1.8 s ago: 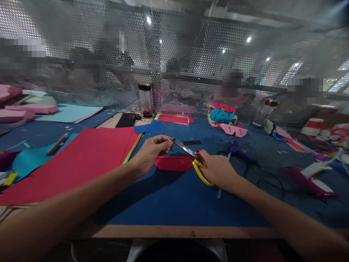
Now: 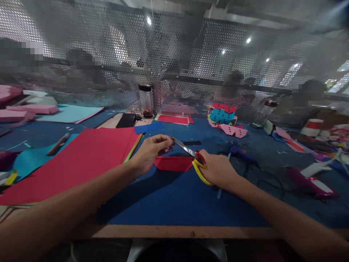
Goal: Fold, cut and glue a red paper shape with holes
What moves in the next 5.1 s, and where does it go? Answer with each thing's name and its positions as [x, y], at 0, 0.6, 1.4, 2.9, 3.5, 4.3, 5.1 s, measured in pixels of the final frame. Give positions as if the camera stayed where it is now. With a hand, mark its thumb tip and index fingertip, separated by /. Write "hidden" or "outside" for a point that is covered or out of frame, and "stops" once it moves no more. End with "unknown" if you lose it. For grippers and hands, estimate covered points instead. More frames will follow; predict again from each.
scissors with red and yellow handles: [195, 155] [195, 155] [195, 155] [197, 154] [200, 149] stops
right hand: [196, 163]/[200, 158] [198, 162]/[201, 157] [198, 163]/[201, 158] [199, 161]/[203, 158] [201, 157]/[205, 155] stops

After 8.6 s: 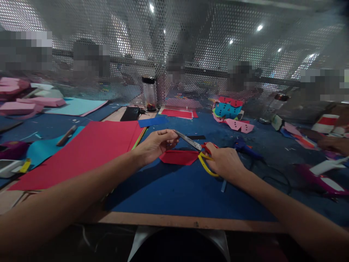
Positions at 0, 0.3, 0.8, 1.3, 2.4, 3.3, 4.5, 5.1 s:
scissors with red and yellow handles: [201, 148] [201, 145] [201, 145] [202, 145] [208, 127] [199, 124] stops
folded red paper shape: [179, 157] [179, 157] [179, 157] [179, 157] [179, 157] [183, 155] [186, 153] [183, 151]
left hand: [177, 136]/[177, 135] [177, 135]/[177, 134] [177, 135]/[178, 133] [178, 136]/[176, 135] [180, 140]/[179, 142] [179, 149]/[179, 149] [181, 146]/[179, 149] [182, 145]/[182, 144]
right hand: [204, 155]/[207, 151] [204, 153]/[206, 152] [204, 153]/[206, 152] [203, 153]/[206, 151] [206, 130]/[214, 128] [197, 131]/[195, 132] [203, 143]/[201, 143] [200, 159]/[194, 154]

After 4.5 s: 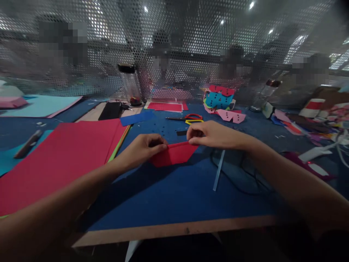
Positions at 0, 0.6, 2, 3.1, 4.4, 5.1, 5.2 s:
folded red paper shape: [173, 154] [169, 153] [171, 163] [171, 164] [172, 160] stops
left hand: [168, 146]/[167, 149] [168, 146]/[169, 144] [176, 158]/[175, 150] [181, 160]/[175, 151] [181, 159]/[175, 147] stops
right hand: [192, 140]/[190, 141] [189, 160]/[181, 155] [186, 159]/[185, 160] [185, 158]/[184, 157] stops

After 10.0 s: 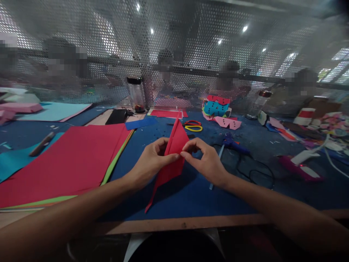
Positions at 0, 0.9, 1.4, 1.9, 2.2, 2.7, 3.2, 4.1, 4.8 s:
folded red paper shape: [172, 154] [173, 149] [177, 150] [177, 150] [177, 151] [176, 151] [176, 150] [176, 142] [182, 147]
left hand: [182, 155]/[178, 144] [179, 153]/[176, 143] [183, 156]/[180, 145] [183, 156]/[180, 146] [183, 156]/[179, 146] [182, 156]/[180, 146] [179, 159]/[180, 147] [177, 147]/[171, 141] [168, 142]/[169, 129]
right hand: [184, 153]/[184, 151] [179, 156]/[181, 151] [183, 156]/[179, 153] [185, 157]/[181, 155] [186, 158]/[186, 158] [182, 157]/[180, 153] [181, 158]/[179, 153] [196, 142]/[197, 147] [194, 142]/[193, 144]

